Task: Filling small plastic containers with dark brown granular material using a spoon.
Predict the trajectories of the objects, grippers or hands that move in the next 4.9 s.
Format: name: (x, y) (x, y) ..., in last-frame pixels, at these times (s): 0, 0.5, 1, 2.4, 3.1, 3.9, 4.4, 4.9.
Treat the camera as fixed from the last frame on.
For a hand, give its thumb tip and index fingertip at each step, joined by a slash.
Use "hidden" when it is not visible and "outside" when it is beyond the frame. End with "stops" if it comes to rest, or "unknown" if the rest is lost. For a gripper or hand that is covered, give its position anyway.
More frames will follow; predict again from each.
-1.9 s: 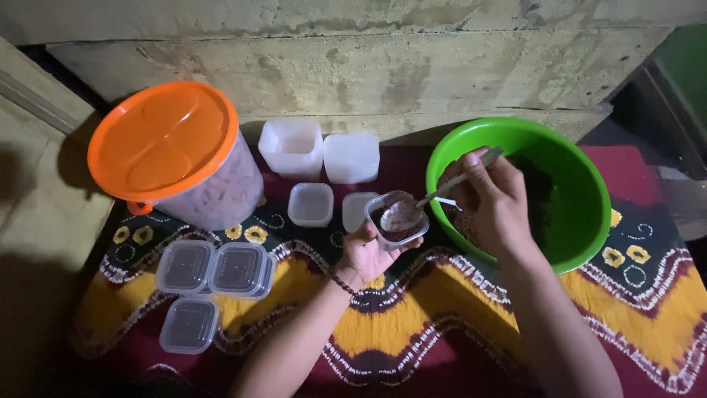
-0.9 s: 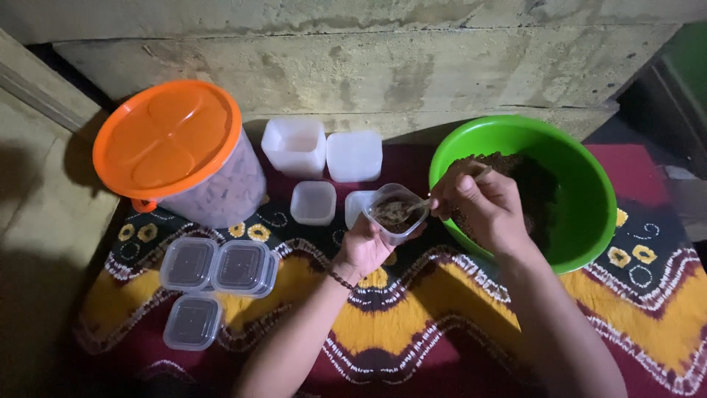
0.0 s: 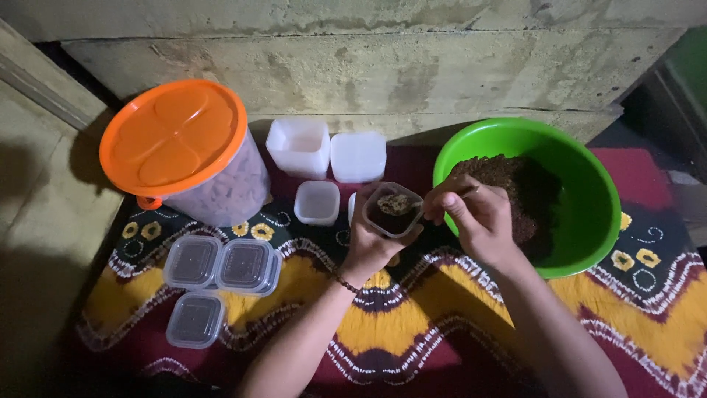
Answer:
small clear square plastic container: (393, 210) (388, 209) (379, 207) (386, 211) (396, 216) (395, 216) (390, 219) (392, 223)
metal spoon: (426, 200) (424, 203) (412, 212) (417, 214) (427, 199) (432, 193) (433, 193) (429, 199)
left hand: (422, 229)/(384, 187) (417, 219)/(372, 190) (410, 213)/(363, 192) (414, 223)/(377, 191) (415, 238)/(385, 197) (362, 220)/(407, 207) (361, 202)/(402, 204) (365, 206)/(406, 206)
right hand: (435, 193)/(425, 207) (439, 201)/(428, 207) (415, 213)/(409, 220) (435, 207)/(425, 220) (453, 172)/(441, 190) (467, 160)/(458, 178) (463, 164)/(453, 182) (450, 170)/(442, 189)

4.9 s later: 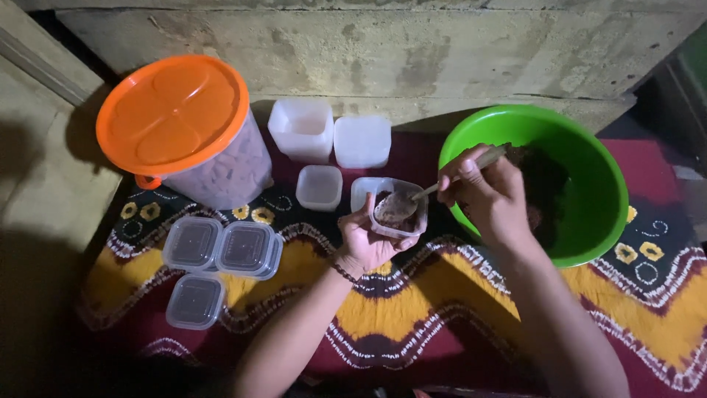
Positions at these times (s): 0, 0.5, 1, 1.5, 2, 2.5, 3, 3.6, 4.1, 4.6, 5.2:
small clear square plastic container: (398, 210) (394, 207) (390, 201) (393, 202) (392, 206) (402, 211) (437, 223) stops
metal spoon: (437, 186) (433, 188) (435, 186) (433, 187) (441, 191) (471, 184) (593, 152) (591, 156) (584, 166) (581, 181) (552, 185)
left hand: (371, 192)/(412, 194) (367, 187)/(409, 187) (359, 188)/(399, 182) (361, 191)/(402, 189) (363, 199)/(401, 191) (385, 234)/(409, 191) (444, 254)/(444, 204) (449, 250)/(443, 205) (451, 254)/(441, 205) (454, 255)/(443, 206) (458, 257)/(440, 204)
right hand: (461, 156)/(451, 176) (455, 160)/(444, 177) (455, 163)/(446, 176) (446, 168)/(437, 182) (460, 167)/(454, 175) (500, 162)/(491, 172) (642, 124)/(611, 141) (616, 126)/(603, 135) (606, 156)/(591, 151) (609, 175)/(603, 154) (552, 174)/(560, 170)

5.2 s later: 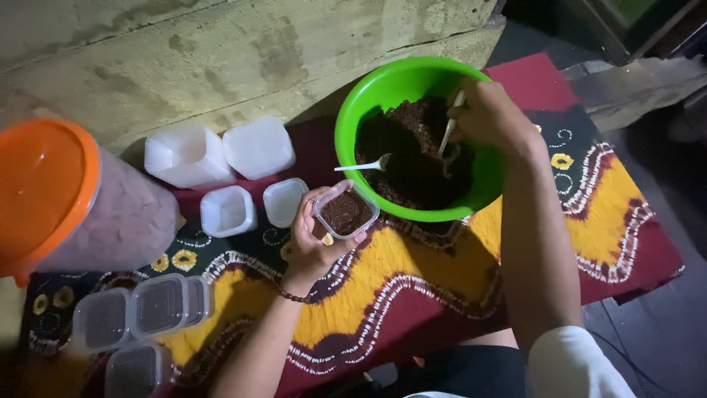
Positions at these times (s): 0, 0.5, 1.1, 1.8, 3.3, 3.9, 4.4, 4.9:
small clear square plastic container: (345, 211) (346, 213) (346, 212) (347, 212) (317, 209) (317, 217) (320, 217) (312, 207)
metal spoon: (450, 130) (448, 106) (442, 104) (428, 106) (332, 162) (348, 150) (336, 169) (328, 171)
left hand: (368, 238)/(337, 191) (359, 236)/(339, 194) (358, 238)/(339, 196) (360, 237)/(341, 195) (329, 233)/(306, 185) (326, 248)/(308, 199) (345, 244)/(310, 194) (342, 229)/(289, 191)
right hand: (445, 120)/(453, 113) (463, 80)/(463, 74) (461, 71)/(463, 64) (450, 69)/(452, 64) (353, 132)/(355, 123) (372, 108)/(376, 93) (343, 132)/(340, 120) (336, 137)/(335, 119)

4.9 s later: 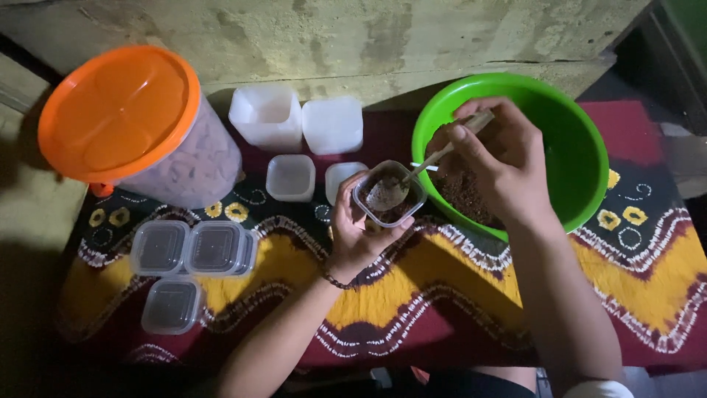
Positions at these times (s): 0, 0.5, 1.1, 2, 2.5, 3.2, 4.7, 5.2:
small clear square plastic container: (389, 195) (377, 187) (364, 178) (369, 183) (373, 187) (361, 179) (387, 210) (396, 230)
metal spoon: (429, 163) (420, 163) (412, 170) (414, 168) (416, 173) (404, 183) (423, 173) (429, 189)
left hand: (413, 224)/(370, 174) (407, 214)/(358, 169) (397, 199)/(347, 167) (400, 210)/(353, 166) (395, 216)/(360, 173) (383, 202)/(344, 167) (390, 247)/(389, 179) (377, 262)/(411, 203)
right hand: (450, 132)/(452, 114) (440, 137)/(438, 138) (431, 167)/(437, 168) (450, 148)/(448, 150) (451, 158)/(451, 160) (438, 179)/(443, 182) (465, 125)/(457, 126) (455, 134)/(441, 130)

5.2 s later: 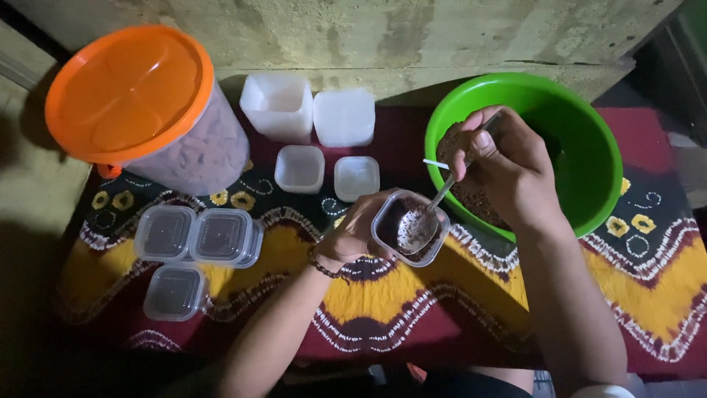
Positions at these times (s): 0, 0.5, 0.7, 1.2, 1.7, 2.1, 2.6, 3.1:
small clear square plastic container: (410, 228) (406, 232) (407, 233) (409, 230) (389, 181) (397, 189) stops
metal spoon: (445, 188) (440, 194) (454, 184) (448, 190) (442, 155) (442, 161) (435, 165) (437, 171)
left hand: (390, 260)/(425, 201) (383, 265)/(423, 209) (388, 269)/(422, 208) (397, 269)/(421, 202) (405, 216)/(384, 154) (415, 223)/(383, 160) (416, 217)/(382, 159) (410, 219)/(384, 163)
right hand: (476, 132)/(461, 128) (459, 139)/(446, 142) (489, 123)/(477, 126) (467, 142)/(456, 144) (489, 120)/(486, 116) (481, 127)/(478, 124) (476, 128)/(470, 124) (474, 128)/(480, 135)

